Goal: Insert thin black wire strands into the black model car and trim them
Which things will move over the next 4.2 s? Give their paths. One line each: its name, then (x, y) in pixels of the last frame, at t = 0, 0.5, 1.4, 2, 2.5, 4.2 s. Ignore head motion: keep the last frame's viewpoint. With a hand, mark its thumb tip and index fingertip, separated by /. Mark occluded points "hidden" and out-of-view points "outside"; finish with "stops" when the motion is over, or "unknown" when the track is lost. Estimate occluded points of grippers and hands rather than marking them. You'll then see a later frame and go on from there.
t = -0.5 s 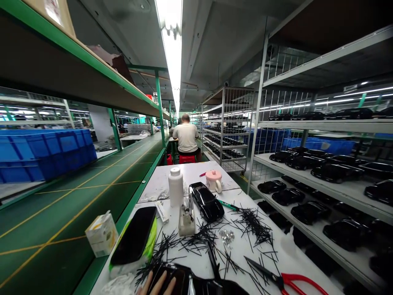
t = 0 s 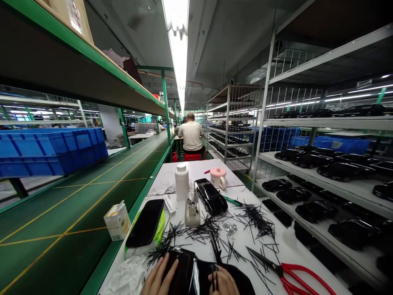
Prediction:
black model car with opening doors: hidden outside (215, 291) (213, 286) (211, 284) (206, 277)
black tweezers: hidden hidden outside outside (221, 283) hidden

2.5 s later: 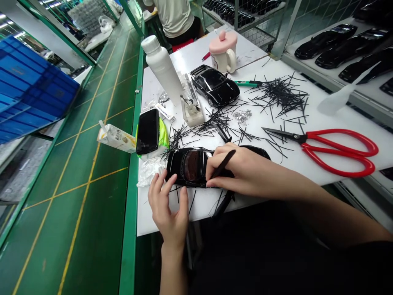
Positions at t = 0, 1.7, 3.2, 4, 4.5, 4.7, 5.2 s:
black model car with opening doors: (212, 167) (199, 171) stops
black tweezers: (221, 166) hidden (268, 148) stops
thin black wire strand: hidden (236, 137) (225, 191) (223, 190) stops
right hand: (208, 182)/(212, 184) (240, 138)/(245, 142) (225, 188)/(228, 194) (226, 190)/(222, 192) (232, 191)/(222, 198) (236, 193)/(222, 202) (230, 192)/(225, 195)

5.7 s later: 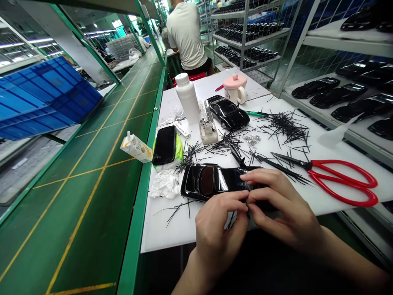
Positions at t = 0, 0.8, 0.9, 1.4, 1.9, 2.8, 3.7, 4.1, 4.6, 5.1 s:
thin black wire strand: (247, 202) (236, 206) (236, 208) hidden hidden (248, 216) (225, 200) (227, 201) (222, 200) hidden
left hand: (241, 208)/(248, 213) (228, 211)/(235, 211) (228, 212)/(235, 213) (231, 213)/(236, 224) (231, 213)/(234, 230) (238, 216)/(246, 221) (219, 202)/(223, 202) (220, 201)/(226, 203) (220, 200)/(221, 200) (218, 200)/(216, 195)
right hand: (254, 202)/(249, 206) (251, 227)/(245, 230) (250, 228)/(244, 230) (250, 230)/(242, 230) (252, 230)/(244, 232) (262, 216)/(263, 225) (262, 218)/(262, 227) (262, 218)/(264, 227) (231, 199)/(223, 199) (237, 202)/(230, 206)

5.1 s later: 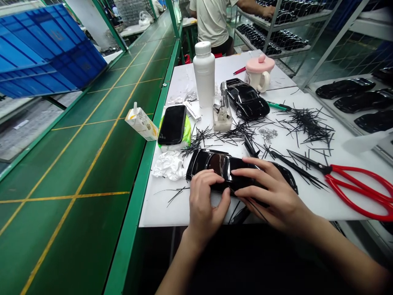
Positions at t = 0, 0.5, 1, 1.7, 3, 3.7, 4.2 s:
left hand: (225, 188)/(224, 184) (225, 188)/(224, 183) (224, 188)/(226, 181) (227, 189)/(227, 182) (229, 189)/(227, 172) (236, 199)/(243, 192) (239, 197)/(233, 202)
right hand: (245, 194)/(238, 197) (247, 197)/(241, 200) (248, 198)/(241, 199) (251, 199)/(240, 198) (245, 193)/(248, 199) (248, 200)/(245, 204) (246, 193)/(245, 199)

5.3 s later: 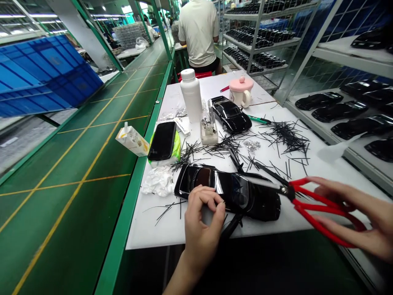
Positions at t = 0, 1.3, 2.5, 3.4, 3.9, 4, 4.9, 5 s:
red-handled scissors: hidden (274, 209) hidden (310, 177) stops
translucent glue squeeze bottle: (332, 152) (332, 152) (332, 152) (283, 220) (248, 221) (246, 221) (242, 225) (241, 225)
thin black wire strand: (226, 203) (226, 203) (217, 199) (211, 204) (209, 206) (209, 207) stops
left hand: (219, 202)/(215, 214) (220, 204)/(215, 216) (209, 202)/(207, 213) (203, 205)/(200, 216) (203, 208)/(199, 219) stops

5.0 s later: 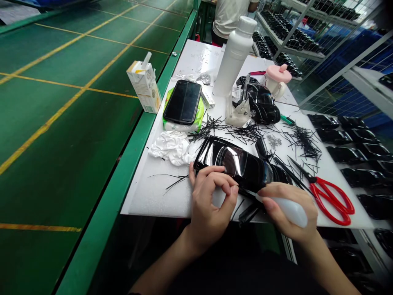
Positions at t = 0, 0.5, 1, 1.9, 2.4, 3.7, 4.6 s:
black tweezers: (290, 173) (290, 173) (290, 173) (304, 163) (343, 183) (306, 198) (307, 208)
translucent glue squeeze bottle: (287, 210) (299, 210) (364, 164) (340, 169) stops
thin black wire strand: (239, 188) (239, 187) (236, 183) (248, 182) (264, 181) hidden hidden
left hand: (231, 187)/(229, 197) (230, 187)/(228, 196) (225, 180)/(224, 192) (236, 181)/(239, 193) (241, 183)/(242, 196) (234, 181)/(234, 180) (237, 183)/(235, 179)
right hand: (263, 197)/(260, 204) (274, 199)/(267, 201) (354, 159)/(364, 146) (309, 176)/(302, 164) (298, 186)/(307, 184) (273, 198)/(273, 203) (266, 200)/(268, 201)

